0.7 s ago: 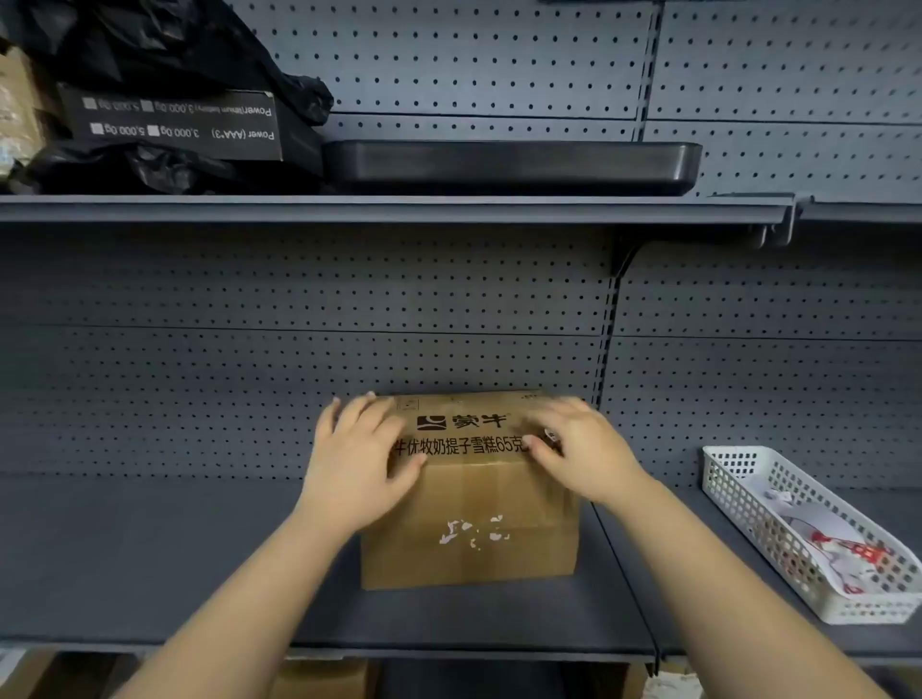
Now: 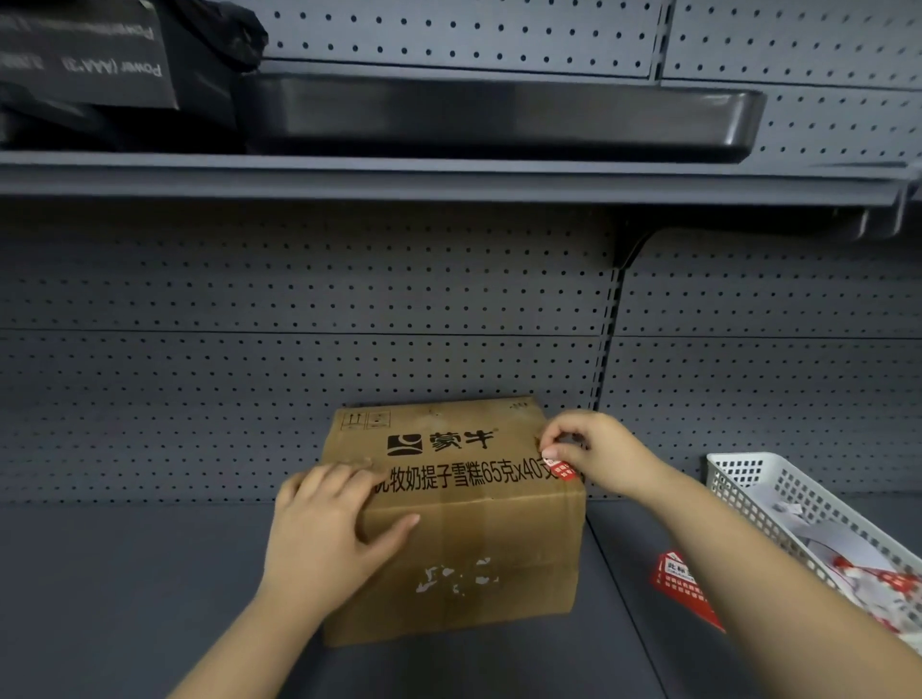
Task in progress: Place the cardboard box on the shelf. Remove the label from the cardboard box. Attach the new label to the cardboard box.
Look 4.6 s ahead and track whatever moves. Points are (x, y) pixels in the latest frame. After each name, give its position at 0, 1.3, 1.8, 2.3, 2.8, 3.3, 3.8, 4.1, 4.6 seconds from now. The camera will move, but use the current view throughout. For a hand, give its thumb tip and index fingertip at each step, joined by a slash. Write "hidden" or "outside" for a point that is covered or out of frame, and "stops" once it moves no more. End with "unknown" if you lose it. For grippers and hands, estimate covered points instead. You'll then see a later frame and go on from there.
red and white label: (560, 468) (539, 570) (470, 637) (460, 597) (463, 588) (463, 584) (458, 582) (458, 584) (451, 581)
left hand: (414, 518)/(385, 484) (479, 561)/(468, 542) (442, 625)/(436, 633) (429, 586)/(420, 582) (434, 578)/(417, 586) (438, 576)/(418, 586) (406, 573)/(386, 621) (449, 646)/(458, 592) (417, 675)/(411, 588)
right hand: (542, 451)/(542, 454) (548, 565)/(545, 548) (481, 637)/(490, 594) (487, 595)/(485, 620) (490, 583)/(485, 607) (488, 582)/(483, 601) (495, 587)/(514, 627) (488, 647)/(470, 600) (537, 625)/(512, 555)

